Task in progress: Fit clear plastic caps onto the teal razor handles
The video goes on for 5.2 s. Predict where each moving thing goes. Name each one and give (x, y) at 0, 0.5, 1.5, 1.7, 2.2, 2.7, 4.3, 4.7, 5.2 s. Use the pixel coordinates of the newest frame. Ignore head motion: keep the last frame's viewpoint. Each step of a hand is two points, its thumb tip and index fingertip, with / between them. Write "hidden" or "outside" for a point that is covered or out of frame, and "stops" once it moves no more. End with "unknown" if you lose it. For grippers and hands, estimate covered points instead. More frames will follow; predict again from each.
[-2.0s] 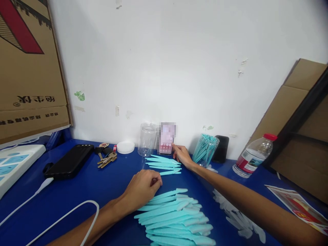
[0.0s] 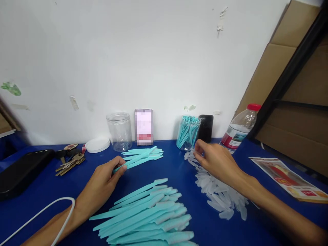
teal razor handle: (140, 161) (145, 162) (147, 176) (147, 175) (149, 180) (145, 173) (148, 185) (145, 175) (146, 187)
teal razor handle: (136, 159) (141, 158) (145, 168) (145, 167) (148, 172) (143, 166) hidden (142, 162) (149, 174)
clear plastic cap: (194, 154) (180, 162) (186, 158) (183, 158) (181, 163) (178, 164) (171, 180) (170, 175) (168, 183)
left hand: (129, 165)/(123, 173) (130, 167)/(124, 180) (130, 173)/(125, 188) (130, 172)/(125, 187) (131, 176)/(127, 189) (129, 170)/(122, 186) unknown
right hand: (197, 153)/(196, 154) (182, 159)/(184, 165) (184, 154)/(190, 165) (185, 155)/(190, 166) (183, 157)/(188, 168) (180, 161)/(185, 166) (172, 176)/(174, 180) (169, 177)/(176, 183) (168, 185)/(176, 191)

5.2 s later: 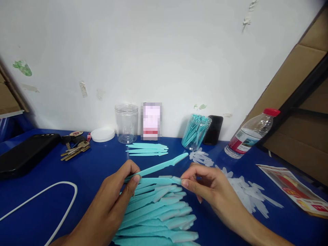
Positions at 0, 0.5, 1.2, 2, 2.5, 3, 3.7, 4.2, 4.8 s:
teal razor handle: (153, 181) (153, 173) (153, 179) (146, 184) stops
teal razor handle: (157, 168) (154, 160) (155, 162) (147, 156) (153, 165) (154, 165) (155, 167) (156, 168) (159, 172)
clear plastic cap: (177, 180) (178, 176) (177, 179) (166, 178) stops
clear plastic cap: hidden hidden hidden hidden (206, 176) (201, 177) (197, 174) (192, 164) (191, 165)
left hand: (140, 172)/(136, 190) (138, 166)/(133, 183) (141, 167)/(138, 182) (136, 161)/(136, 170) (140, 167)/(140, 175) (141, 167)/(141, 176) (141, 169)/(142, 177) (142, 170)/(142, 177) (142, 172)/(143, 181)
right hand: (177, 182)/(184, 189) (179, 179)/(184, 185) (177, 182)/(182, 187) (198, 156)/(195, 162) (214, 175)/(211, 179) (206, 176)/(206, 178) (202, 174)/(200, 176) (194, 162)/(194, 164) (191, 167)/(194, 167)

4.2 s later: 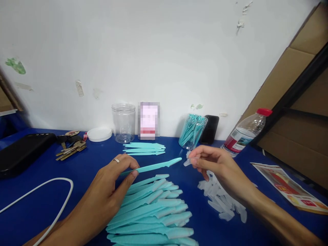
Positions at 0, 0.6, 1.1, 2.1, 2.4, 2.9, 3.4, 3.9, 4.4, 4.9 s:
teal razor handle: (152, 167) (156, 170) (155, 176) (155, 180) (157, 178) (164, 201) (163, 200) (151, 174) (152, 178) (151, 180)
clear plastic cap: (188, 162) (187, 163) (183, 171) (181, 176) (184, 176) (187, 190) (187, 189) (194, 161) (190, 168) (187, 175)
left hand: (138, 168)/(139, 176) (139, 171)/(139, 180) (140, 174)/(142, 184) (140, 178)/(142, 189) (139, 174)/(139, 184) (142, 211)/(157, 198) (138, 212)/(156, 199) (132, 180)/(144, 178) (141, 180)/(138, 199) (145, 185)/(147, 185)
right hand: (189, 160)/(190, 162) (186, 165)/(190, 165) (182, 172)/(184, 170) (176, 177)/(175, 178) (175, 184)/(178, 191) (176, 198)/(183, 207) (179, 194)/(187, 206) (194, 158)/(205, 172) (188, 164)/(194, 179) (186, 171)/(188, 184)

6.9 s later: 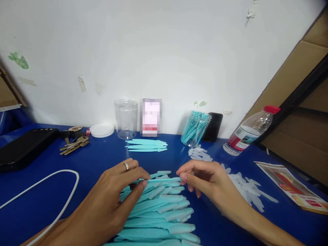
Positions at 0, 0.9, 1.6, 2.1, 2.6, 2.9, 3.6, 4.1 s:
small bunch of clear plastic caps: (199, 154) (199, 154) (197, 152) (198, 156) (197, 169) (196, 167) (191, 166) (191, 166)
pair of teal razor handles: (147, 149) (147, 149) (147, 149) (147, 149) (147, 149) (147, 148) (142, 157) (142, 155)
left hand: (146, 178)/(152, 187) (149, 200)/(154, 176) outside/(170, 183) outside/(172, 189) (136, 158)/(138, 143) (134, 162)/(139, 153) (131, 160)/(131, 161) (127, 156)/(126, 162)
right hand: (177, 174)/(178, 180) (204, 145)/(203, 150) (192, 156)/(190, 147) (192, 158)/(189, 149) (201, 168)/(196, 168) (203, 164)/(199, 168) (200, 164)/(198, 167) (198, 161)/(198, 165)

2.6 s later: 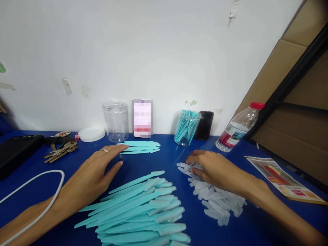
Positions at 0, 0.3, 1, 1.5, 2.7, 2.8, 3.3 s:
pair of teal razor handles: (140, 151) (139, 151) (133, 160) (133, 158) (130, 159) stops
left hand: (125, 161)/(128, 145) (125, 165)/(130, 156) (121, 163)/(122, 165) (117, 160)/(117, 166) (122, 164)/(117, 167) (120, 163)/(116, 168) (118, 158)/(117, 164)
right hand: (193, 167)/(188, 167) (195, 163)/(191, 167) (191, 163)/(190, 166) (189, 160)/(189, 164) stops

